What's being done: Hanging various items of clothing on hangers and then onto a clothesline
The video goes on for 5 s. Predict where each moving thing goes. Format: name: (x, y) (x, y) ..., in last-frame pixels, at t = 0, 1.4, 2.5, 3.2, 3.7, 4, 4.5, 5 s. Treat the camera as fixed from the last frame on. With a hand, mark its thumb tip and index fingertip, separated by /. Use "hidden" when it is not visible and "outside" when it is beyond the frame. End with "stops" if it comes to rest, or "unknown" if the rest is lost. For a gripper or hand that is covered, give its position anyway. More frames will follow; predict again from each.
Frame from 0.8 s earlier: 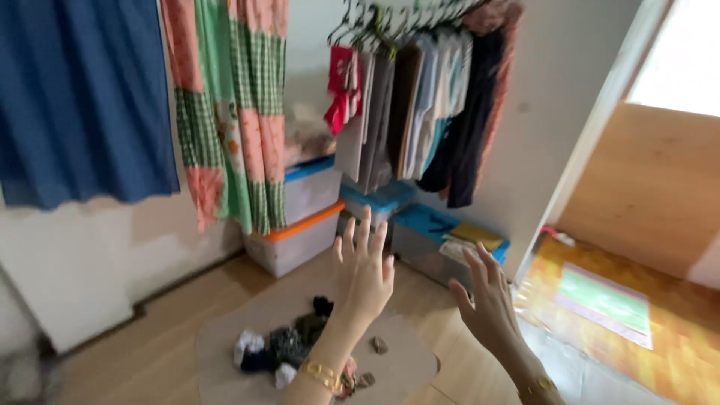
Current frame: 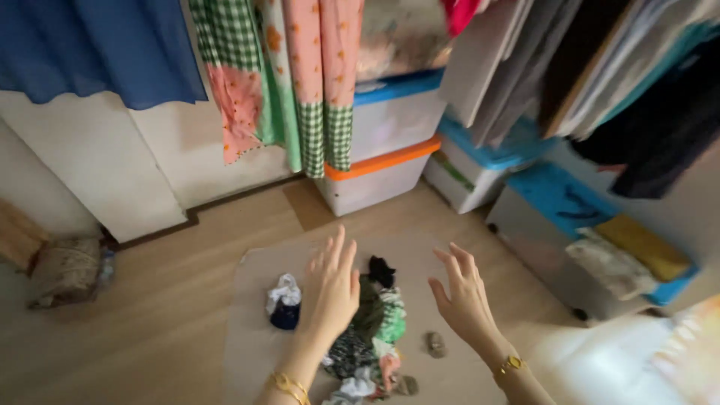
black and white patterned garment: (349, 352) (349, 352) (336, 273) (395, 139) (633, 92) outside outside outside
olive green garment: (367, 308) (358, 290) (376, 293) (372, 263) hidden hidden hidden hidden
left hand: (355, 275)/(351, 245) (345, 342)/(340, 337) (322, 276)/(323, 272) (304, 155)/(309, 145) (496, 149)/(469, 102) outside outside (589, 0)/outside
right hand: (432, 283)/(439, 253) (377, 303)/(380, 299) (384, 314)/(393, 289) (455, 156)/(446, 155) (525, 61)/(511, 69) outside/(680, 5) outside outside

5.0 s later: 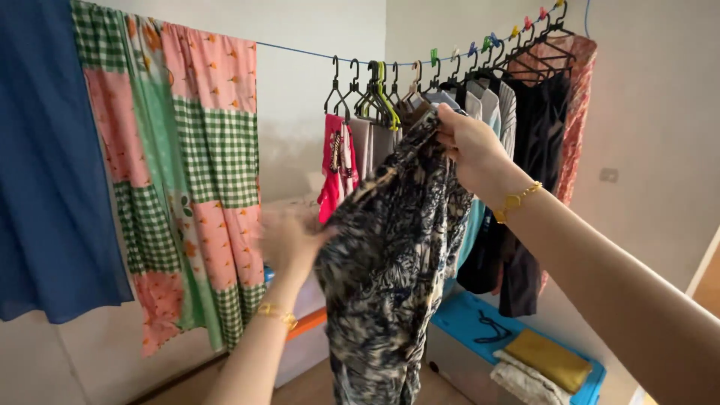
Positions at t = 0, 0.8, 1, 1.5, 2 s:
black and white patterned garment: (388, 264) (375, 270) (374, 282) (394, 256) (368, 272)
left hand: (345, 229)/(322, 214) (370, 130)/(381, 134) (406, 127)/(400, 133) (388, 281)/(383, 267) (330, 156)/(330, 157)
right hand: (440, 106)/(438, 119) (414, 199)/(409, 226) (398, 208)/(412, 218) (414, 165)/(403, 167) (464, 219)/(467, 220)

